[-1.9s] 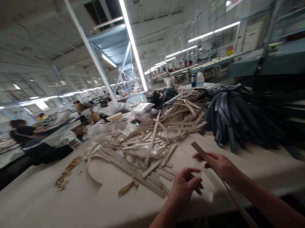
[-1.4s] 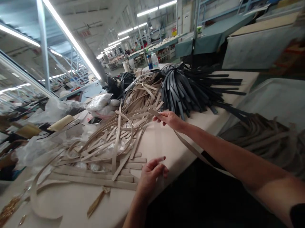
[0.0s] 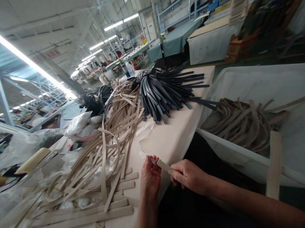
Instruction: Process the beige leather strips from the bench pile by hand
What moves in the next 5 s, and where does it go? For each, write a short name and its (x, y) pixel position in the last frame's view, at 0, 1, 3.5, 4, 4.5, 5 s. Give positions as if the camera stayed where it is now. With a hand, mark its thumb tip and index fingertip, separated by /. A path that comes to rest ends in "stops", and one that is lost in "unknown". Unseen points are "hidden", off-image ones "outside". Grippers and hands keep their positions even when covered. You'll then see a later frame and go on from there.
beige leather strip: (167, 168) (183, 181) (228, 216) outside outside outside
clear plastic sleeve: (144, 144) (149, 153) (162, 159) (179, 173) (199, 189) (190, 203)
left hand: (148, 157)/(150, 158) (161, 162)/(163, 164) (211, 200)/(212, 195) unknown
right hand: (168, 173)/(175, 184) (192, 191)/(197, 198) unknown

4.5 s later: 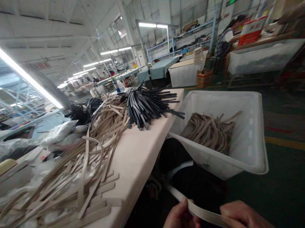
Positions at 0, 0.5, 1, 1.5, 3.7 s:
beige leather strip: (209, 216) (197, 207) (191, 203) (192, 197) (210, 224)
clear plastic sleeve: (171, 181) (163, 193) (165, 193) (169, 191) (179, 165)
left hand: (184, 195)/(190, 203) (174, 195)/(177, 196) (176, 193)/(178, 196) (174, 189)/(173, 191) (192, 185)/(200, 191)
right hand: (221, 217)/outside (201, 207)/(221, 214) (198, 203)/(211, 212) (202, 196)/(213, 206) (250, 149)/(241, 159)

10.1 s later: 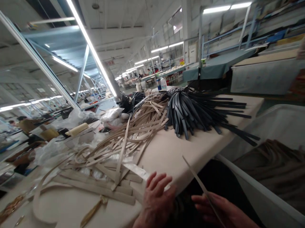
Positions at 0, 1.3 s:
beige leather strip: (206, 192) (183, 204)
clear plastic sleeve: (136, 170) (148, 192)
left hand: (170, 192)/(178, 190) (169, 215)/(171, 221)
right hand: (210, 194)/(198, 196) (166, 191)/(164, 194)

